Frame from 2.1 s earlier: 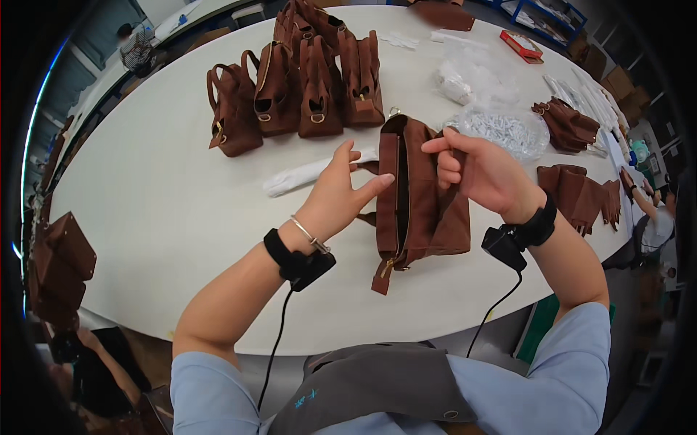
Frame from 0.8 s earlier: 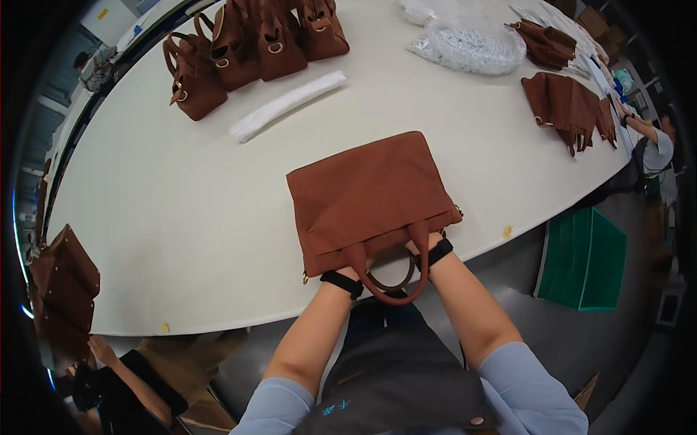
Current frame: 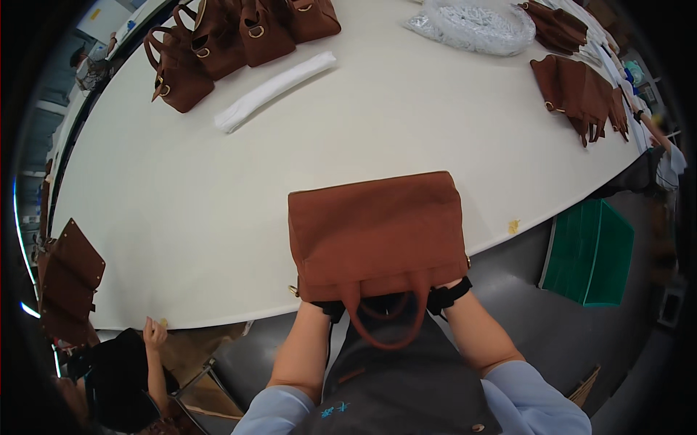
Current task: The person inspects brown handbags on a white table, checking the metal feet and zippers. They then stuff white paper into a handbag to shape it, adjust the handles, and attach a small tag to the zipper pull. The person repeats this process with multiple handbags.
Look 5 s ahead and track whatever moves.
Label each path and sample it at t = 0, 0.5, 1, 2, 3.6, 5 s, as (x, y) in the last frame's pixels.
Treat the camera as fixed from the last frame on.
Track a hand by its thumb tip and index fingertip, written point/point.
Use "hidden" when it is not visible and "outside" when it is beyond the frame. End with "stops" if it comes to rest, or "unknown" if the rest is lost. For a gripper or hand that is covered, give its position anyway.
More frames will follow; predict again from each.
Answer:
brown leather handbag: (377, 235) (381, 229) (388, 214) (373, 249) (333, 179) (357, 205)
white paper roll: (274, 88) (274, 88) (274, 88) (274, 88) (324, 169) (349, 182)
left hand: (330, 238)/(329, 219) (332, 235)/(331, 218) (361, 249)/(352, 228) (340, 331)/(353, 314) (293, 220)/(289, 166) (342, 204)/(329, 165)
right hand: (412, 235)/(425, 214) (427, 227)/(439, 207) (428, 222)/(437, 200) (437, 296)/(423, 282) (407, 174)/(383, 130) (410, 165)/(401, 155)

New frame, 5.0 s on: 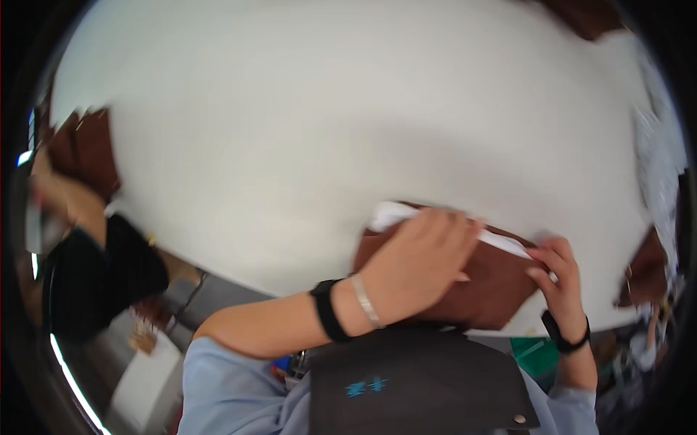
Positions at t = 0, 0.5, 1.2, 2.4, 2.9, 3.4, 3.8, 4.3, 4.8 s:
brown leather handbag: (463, 281) (476, 283) (459, 266) (466, 270) (461, 261) (453, 253) (453, 256) (447, 306) (447, 311)
white paper roll: (468, 232) (480, 232) (527, 218) (537, 200) (535, 199) (535, 200) (533, 194) (505, 255) (508, 261)
left hand: (453, 278)/(474, 223) (439, 273)/(462, 224) (432, 240)/(492, 212) (461, 214)/(515, 193) (458, 212)/(514, 194) (456, 215)/(513, 199) (454, 217)/(510, 195) (437, 267)/(493, 253) (439, 281)/(491, 268)
right hand: (529, 273)/(532, 256) (565, 291)/(559, 287) (459, 324)/(475, 314) (462, 316)/(467, 312) (475, 291)/(491, 280) (470, 255)/(478, 247) (476, 251)/(486, 244) (452, 306)/(460, 299) (446, 312)/(453, 304)

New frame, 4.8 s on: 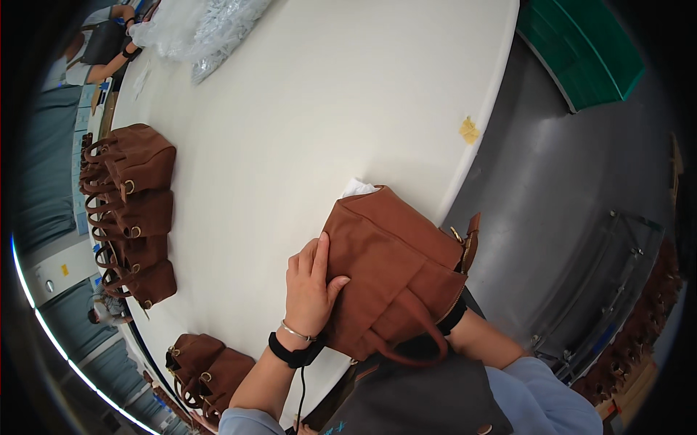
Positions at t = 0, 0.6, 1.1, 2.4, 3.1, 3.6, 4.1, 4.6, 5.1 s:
brown leather handbag: (392, 272) (380, 274) (392, 267) (394, 263) (389, 260) (390, 259) (384, 266) (369, 269) (350, 261)
white paper roll: (355, 189) (352, 192) (353, 197) (341, 198) (337, 198) (337, 200) (342, 192) (297, 237) (268, 269)
left hand: (342, 278)/(321, 233) (348, 228)/(346, 186) (365, 244)/(351, 194) (370, 257)/(335, 187) (360, 248)/(334, 185) (353, 262)/(322, 195) (341, 254)/(334, 199) (321, 238)/(320, 211) (301, 215)/(306, 197)
right hand: (406, 269)/(391, 261) (403, 263)/(385, 257) (413, 277)/(392, 272) (409, 256)/(383, 254) (410, 245)/(382, 244) (415, 241)/(385, 243) (450, 225)/(418, 228) (444, 234)/(410, 240) (408, 186)/(401, 166)

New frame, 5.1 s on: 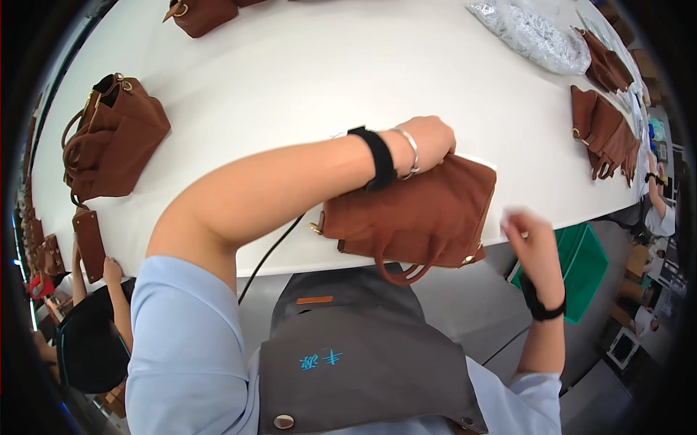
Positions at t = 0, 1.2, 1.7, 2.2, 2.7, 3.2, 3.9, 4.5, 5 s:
brown leather handbag: (414, 212) (385, 188) (383, 189) (390, 188) (378, 193) (375, 192) (377, 191) (375, 180) (394, 182)
white paper roll: (340, 136) (365, 115) (375, 116) (380, 113) (368, 124) (382, 134) (368, 125) (342, 98) (395, 102)
left hand: (436, 157)/(445, 153) (325, 236)/(329, 211) (328, 234)/(339, 206) (343, 239)/(354, 215) (372, 166)/(386, 141) (369, 170)/(380, 149) (361, 197)/(372, 178) (298, 255)/(312, 248) (333, 167)/(336, 148)
right hand: (505, 229)/(507, 218) (429, 159)/(431, 146) (434, 159)/(431, 148) (437, 159)/(438, 145) (425, 172)/(426, 155) (426, 177)/(436, 162) (414, 165)/(420, 155) (385, 147)/(392, 136) (445, 171)/(434, 142)

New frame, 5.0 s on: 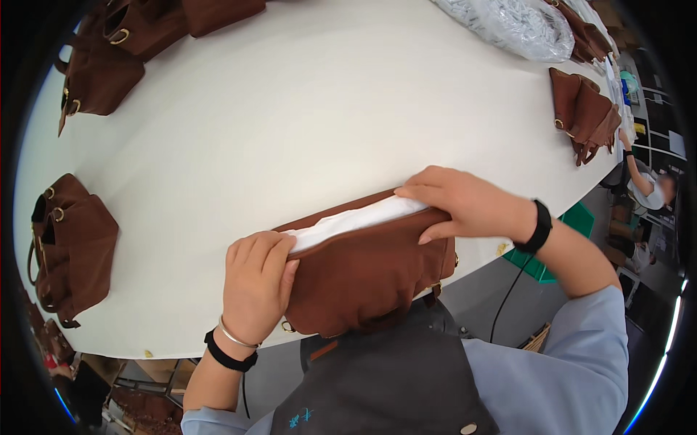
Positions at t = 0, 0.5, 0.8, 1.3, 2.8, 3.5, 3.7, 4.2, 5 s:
brown leather handbag: (365, 266) (354, 251) (349, 258) (359, 258) (361, 231) (344, 223) (345, 227) (347, 228) (367, 245)
white paper roll: (348, 221) (328, 214) (298, 229) (304, 219) (449, 294) stops
left hand: (293, 262)/(291, 242) (313, 265)/(306, 222) (336, 254)/(315, 215) (329, 232)/(315, 224) (299, 224)/(287, 196) (428, 281)/(427, 263) (407, 281)/(399, 264) (421, 286)/(410, 280) (406, 325)/(398, 320)
right hand: (420, 233)/(403, 199) (421, 222)/(404, 193) (423, 222)/(394, 190) (409, 206)/(402, 191) (441, 254)/(452, 243) (443, 249)/(447, 233) (443, 252)/(448, 236) (447, 239)/(448, 232) (402, 273)/(398, 259)

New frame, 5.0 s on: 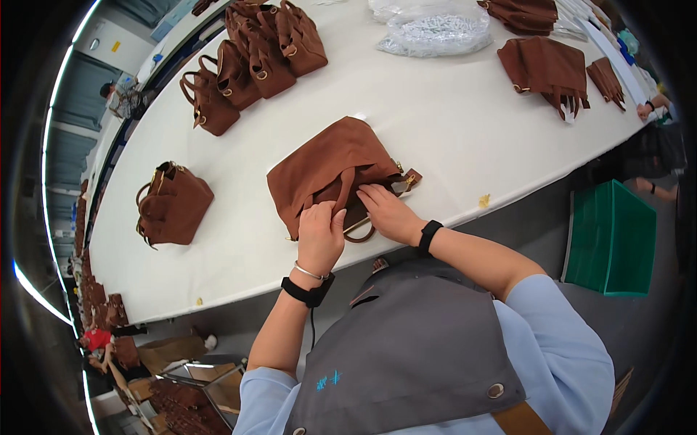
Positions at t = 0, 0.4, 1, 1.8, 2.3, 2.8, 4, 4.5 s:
left hand: (342, 212)/(337, 209) (347, 228)/(341, 220) (315, 234)/(313, 232) (313, 244)/(309, 235) (311, 232)/(313, 234) (304, 247)/(303, 247) (416, 197)/(409, 185) (411, 195)/(407, 192)
right hand: (374, 213)/(361, 193) (376, 208)/(368, 200) (383, 180)/(382, 180) (415, 190)/(412, 187) (404, 197)/(405, 193) (467, 84)/(467, 84) (441, 145)/(437, 149) (421, 191)/(427, 189)

